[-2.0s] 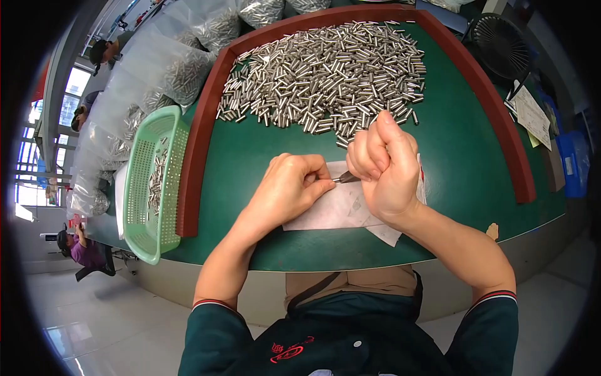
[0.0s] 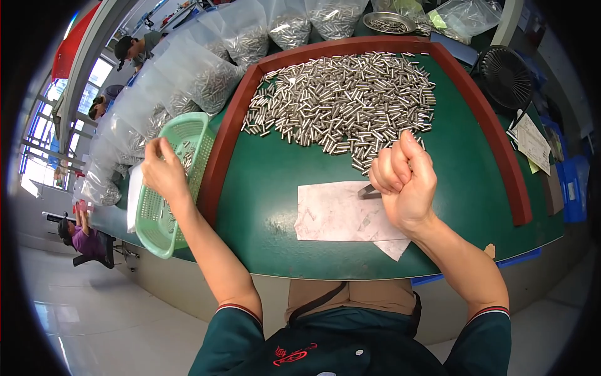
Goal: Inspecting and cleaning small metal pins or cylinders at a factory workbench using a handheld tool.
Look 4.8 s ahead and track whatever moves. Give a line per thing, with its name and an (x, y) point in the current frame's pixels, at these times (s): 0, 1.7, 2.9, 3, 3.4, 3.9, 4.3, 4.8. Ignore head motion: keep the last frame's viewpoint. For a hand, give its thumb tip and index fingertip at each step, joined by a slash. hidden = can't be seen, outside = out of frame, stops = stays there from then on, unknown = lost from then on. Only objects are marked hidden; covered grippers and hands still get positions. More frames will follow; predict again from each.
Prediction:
small steel pin: hidden hidden (351, 194) (351, 195) (350, 194) (313, 150) (311, 149) hidden
left hand: (164, 138)/(158, 139) (323, 159)/(320, 155) (345, 196)/(340, 192) (345, 196)/(341, 192) (341, 193)/(338, 190) (306, 141)/(325, 147) (304, 142)/(319, 147) (321, 156)/(328, 148)

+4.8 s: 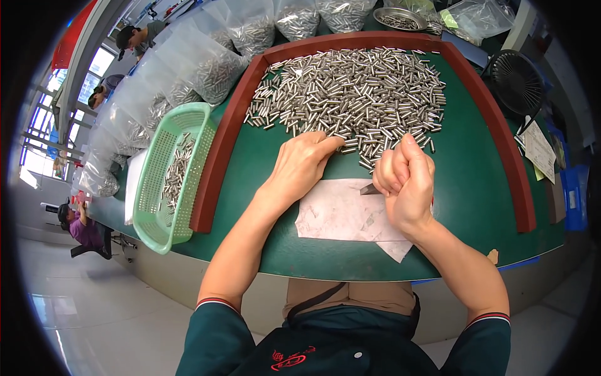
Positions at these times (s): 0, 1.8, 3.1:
left hand: (326, 152)/(334, 144) (338, 155)/(334, 150) (392, 13)/(388, 12)
right hand: (408, 135)/(406, 179) (408, 134)/(405, 178) (383, 169)/(386, 207)

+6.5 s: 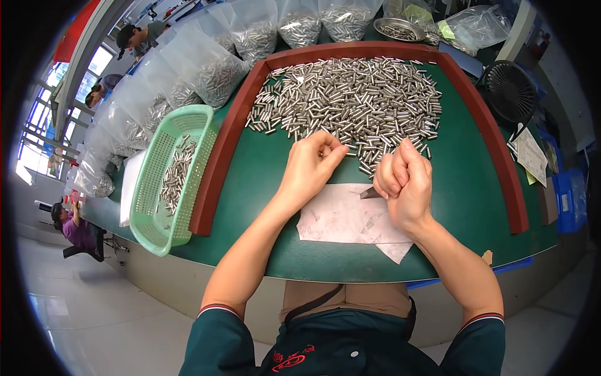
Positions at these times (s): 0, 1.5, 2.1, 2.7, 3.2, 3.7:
small steel pin: hidden (329, 151) (347, 198) (349, 200) (349, 197) (321, 153)
left hand: (341, 149)/(333, 153) (325, 146)/(334, 150) (345, 202)/(338, 197) (344, 203)/(334, 200) (344, 200)/(334, 199) (314, 150)/(321, 151)
right hand: (406, 139)/(405, 180) (405, 139)/(406, 179) (415, 139)/(411, 180) (410, 144)/(405, 185) (377, 149)/(378, 191) (392, 142)/(391, 183)

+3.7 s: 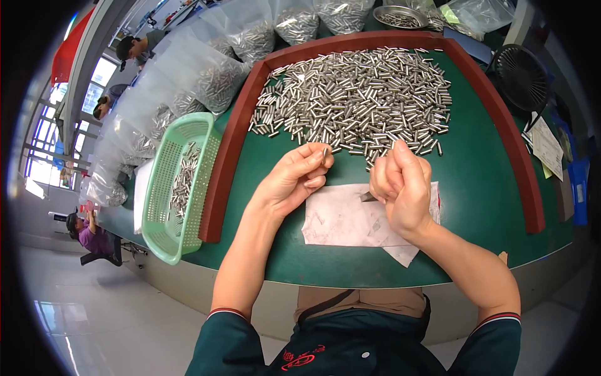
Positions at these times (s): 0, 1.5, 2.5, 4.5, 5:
small steel pin: hidden hidden hidden (335, 148) (346, 174)
left hand: (317, 152)/(325, 153) (313, 145)/(323, 144) (317, 142)/(322, 143) (328, 149)/(334, 144) (345, 171)/(344, 174)

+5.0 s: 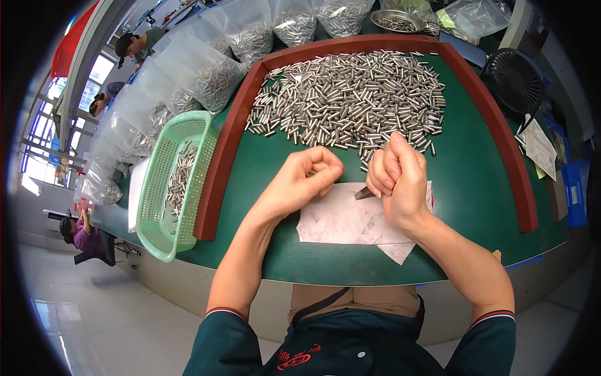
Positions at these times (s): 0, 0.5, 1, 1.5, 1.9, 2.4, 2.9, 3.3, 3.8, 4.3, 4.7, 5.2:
small steel pin: (338, 174) (348, 199) (349, 199) (350, 199) (351, 197) (317, 166) hidden hidden hidden hidden hidden hidden
small steel pin: hidden hidden hidden hidden hidden hidden hidden hidden (347, 198) (348, 198) (348, 198) (330, 168)
left hand: (337, 171)/(336, 174) (341, 203)/(332, 200) (345, 202)/(335, 199) (346, 202)/(335, 201) (347, 200)/(336, 199) (308, 160)/(315, 168) (337, 151)/(333, 148) (324, 149)/(326, 155) (342, 203)/(333, 199) (342, 203)/(330, 199) (343, 202)/(331, 200) (324, 165)/(334, 166)
right hand: (394, 132)/(397, 176) (402, 134)/(402, 178) (402, 137)/(402, 180) (391, 149)/(389, 194) (376, 146)/(379, 187) (400, 127)/(410, 159) (401, 121)/(411, 155) (402, 125)/(412, 158) (407, 130)/(409, 175) (401, 136)/(401, 180) (388, 141)/(389, 185) (389, 141)/(388, 185)

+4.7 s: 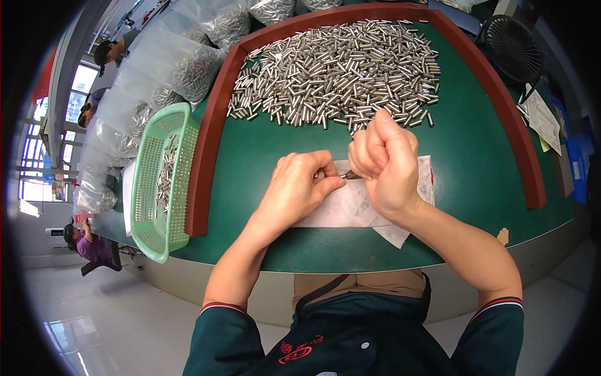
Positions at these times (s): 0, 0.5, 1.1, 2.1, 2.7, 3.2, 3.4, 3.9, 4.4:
small steel pin: (342, 177) (318, 146) hidden hidden hidden hidden hidden hidden hidden
small steel pin: hidden hidden hidden hidden (314, 124) (321, 127) (320, 126) (340, 175) (339, 178)
left hand: (336, 182)/(323, 180) (311, 143)/(323, 143) (244, 109)/(259, 116) (318, 128)/(322, 122) (308, 127)/(318, 122) (316, 132)/(329, 128) (314, 132)/(329, 129) (328, 176)/(325, 172) (329, 179)/(323, 175)
right hand: (381, 111)/(385, 161) (381, 111)/(384, 161) (386, 109)/(391, 158) (388, 106)/(392, 155) (387, 107)/(392, 156) (388, 106)/(393, 155) (388, 107)/(393, 156) (394, 104)/(397, 153) (396, 109)/(396, 160)

